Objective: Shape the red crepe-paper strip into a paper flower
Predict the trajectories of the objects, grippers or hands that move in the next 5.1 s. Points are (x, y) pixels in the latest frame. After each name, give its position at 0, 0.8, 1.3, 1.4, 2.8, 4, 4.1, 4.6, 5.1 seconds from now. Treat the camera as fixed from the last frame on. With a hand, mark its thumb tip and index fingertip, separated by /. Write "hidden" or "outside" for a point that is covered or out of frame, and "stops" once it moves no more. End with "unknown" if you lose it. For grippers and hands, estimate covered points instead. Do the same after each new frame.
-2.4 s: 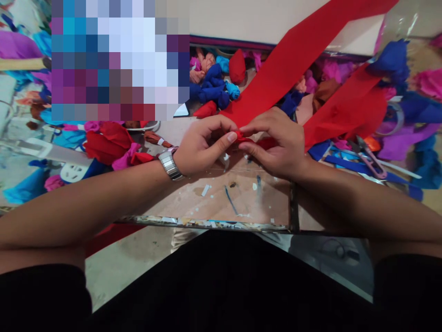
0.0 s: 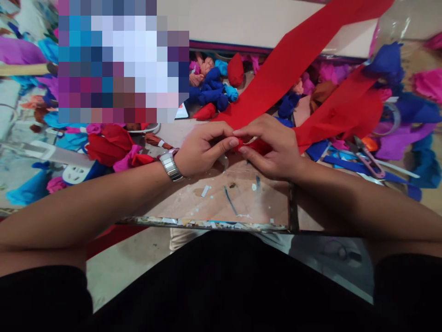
left hand: (243, 145)/(235, 149) (240, 140)/(236, 139) (244, 149)/(235, 148) (243, 147)/(235, 148) (241, 143)/(239, 141) (240, 143)/(241, 137) (241, 144)/(241, 137) (242, 143)/(242, 138) (243, 149)/(246, 141)
right hand: (240, 152)/(235, 138) (238, 152)/(241, 140) (235, 154)/(240, 140) (236, 153)/(239, 139) (239, 148)/(245, 142) (239, 146)/(243, 141) (239, 147)/(244, 141) (242, 145)/(244, 143) (239, 145)/(247, 139)

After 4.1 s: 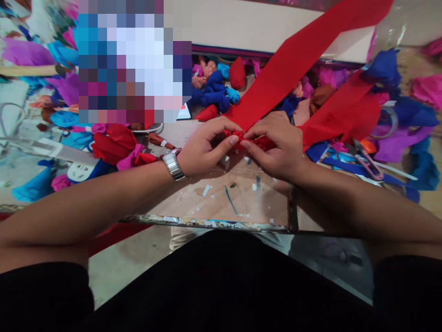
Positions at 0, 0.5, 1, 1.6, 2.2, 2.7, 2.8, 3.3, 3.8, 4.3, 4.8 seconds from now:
right hand: (240, 147)/(245, 142) (243, 145)/(245, 143) (240, 146)/(248, 140) (240, 145)/(246, 140) (241, 144)/(245, 142) (239, 144)/(244, 140) (239, 145)/(244, 141) (241, 144)/(238, 136) (240, 146)/(240, 137) (237, 151)/(240, 138) (239, 148)/(241, 141)

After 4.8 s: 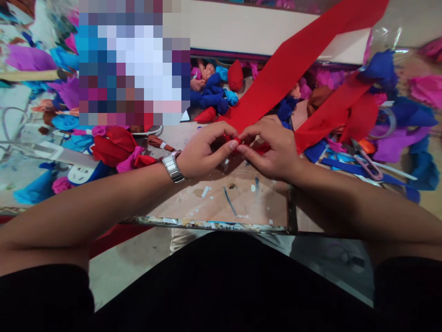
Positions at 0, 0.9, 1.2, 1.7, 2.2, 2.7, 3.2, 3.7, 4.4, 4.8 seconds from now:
left hand: (242, 146)/(237, 145) (242, 145)/(238, 143) (241, 144)/(238, 143) (239, 142)/(239, 142) (243, 145)/(239, 143) (239, 139)/(238, 140) (236, 137)/(236, 141) (242, 142)/(239, 142) (239, 137)/(233, 141) (239, 136)/(232, 141)
right hand: (237, 149)/(239, 142) (238, 148)/(240, 141) (237, 149)/(240, 141) (237, 147)/(239, 140) (237, 147)/(240, 140) (237, 148)/(238, 137) (238, 147)/(237, 138) (240, 146)/(243, 141) (243, 145)/(245, 135) (250, 138)/(251, 129)

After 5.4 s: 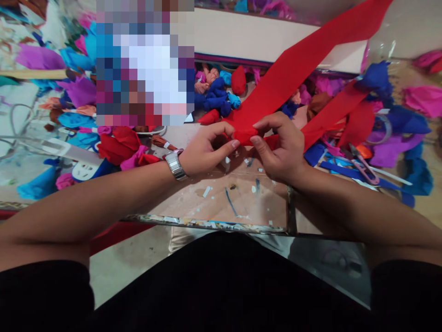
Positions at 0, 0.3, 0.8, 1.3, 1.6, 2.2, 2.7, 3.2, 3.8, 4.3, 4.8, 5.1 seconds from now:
right hand: (252, 141)/(254, 131) (252, 138)/(254, 129) (237, 150)/(239, 145) (241, 147)/(243, 142) (240, 146)/(243, 142) (241, 145)/(243, 142) (240, 146)/(246, 145) (241, 145)/(245, 144) (239, 147)/(242, 141) stops

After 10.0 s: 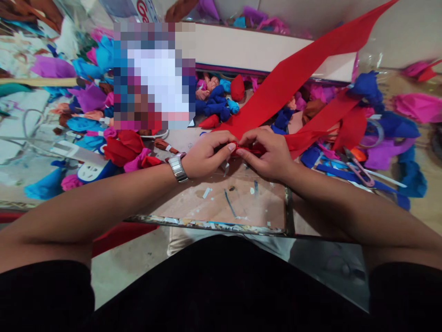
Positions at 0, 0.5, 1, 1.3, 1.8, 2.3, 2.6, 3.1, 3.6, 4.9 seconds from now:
left hand: (240, 146)/(233, 156) (243, 147)/(236, 152) (244, 152)/(237, 153) (243, 150)/(237, 150) (243, 149)/(237, 151) (243, 149)/(238, 148) (243, 149)/(237, 149) (243, 149)/(237, 150) (243, 150)/(235, 150) (242, 146)/(239, 148)
right hand: (236, 153)/(240, 147) (241, 149)/(233, 139) (244, 148)/(237, 143) (241, 149)/(238, 142) (241, 149)/(237, 143) (239, 151)/(236, 145) (238, 152)/(236, 146) (238, 153)/(236, 147) (237, 153)/(235, 148) (237, 151)/(236, 144)

